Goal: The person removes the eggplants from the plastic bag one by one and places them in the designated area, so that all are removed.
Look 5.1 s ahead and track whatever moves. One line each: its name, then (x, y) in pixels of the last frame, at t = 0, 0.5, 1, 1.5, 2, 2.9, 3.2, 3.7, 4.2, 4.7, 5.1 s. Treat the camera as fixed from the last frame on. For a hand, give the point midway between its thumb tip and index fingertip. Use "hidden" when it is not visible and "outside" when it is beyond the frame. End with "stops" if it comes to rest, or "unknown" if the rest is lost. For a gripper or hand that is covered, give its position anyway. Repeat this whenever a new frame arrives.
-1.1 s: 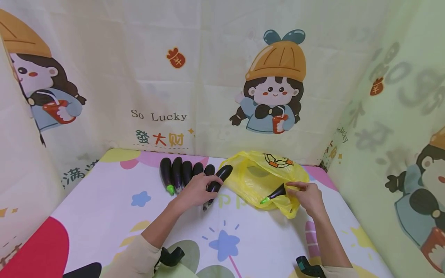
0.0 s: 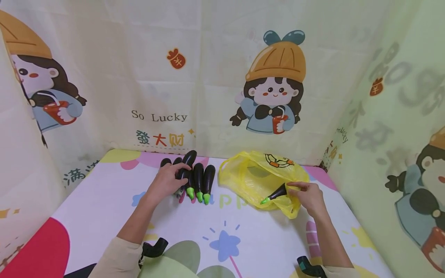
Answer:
dark purple eggplant with gray stem: (186, 168) (170, 165) (161, 165) (155, 168) (154, 170) stops
left hand: (186, 175) (173, 171) (163, 171) (157, 173) (157, 174) (156, 171) (154, 172) (154, 170) (169, 167) (191, 173) (211, 179)

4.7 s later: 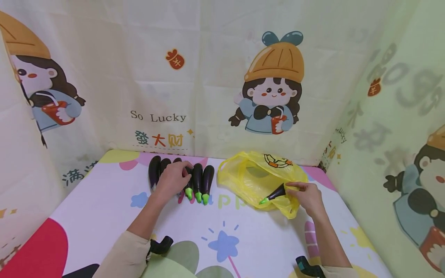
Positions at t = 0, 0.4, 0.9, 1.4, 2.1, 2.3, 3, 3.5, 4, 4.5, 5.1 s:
left hand: (190, 173) (210, 179) (230, 185) (244, 189) (263, 193) (269, 194) (281, 195) (281, 195) (281, 194) (277, 191) (270, 190)

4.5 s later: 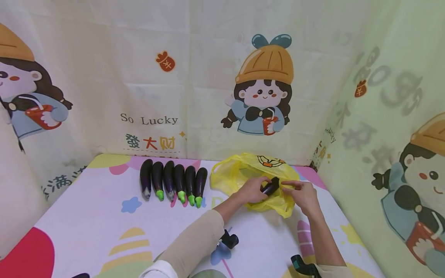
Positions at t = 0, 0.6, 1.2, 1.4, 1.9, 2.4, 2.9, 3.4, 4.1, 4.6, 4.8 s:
dark purple eggplant with green stem: (269, 188) (263, 188) (258, 190) (254, 190) (242, 188) (224, 183) (207, 180) (188, 174) (168, 168) (155, 166) (148, 165)
left hand: (270, 191) (263, 191) (257, 193) (254, 194) (242, 192) (223, 187) (205, 182) (183, 175) (163, 170) (148, 168) (142, 167)

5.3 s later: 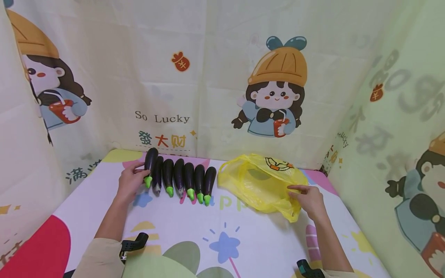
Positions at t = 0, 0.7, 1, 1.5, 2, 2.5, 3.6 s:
left hand: (143, 166) (139, 169) (139, 170) (139, 174) (140, 176) (139, 175) (141, 168)
right hand: (290, 193) (290, 193) (290, 193) (291, 193) (290, 194) (290, 193) (300, 192)

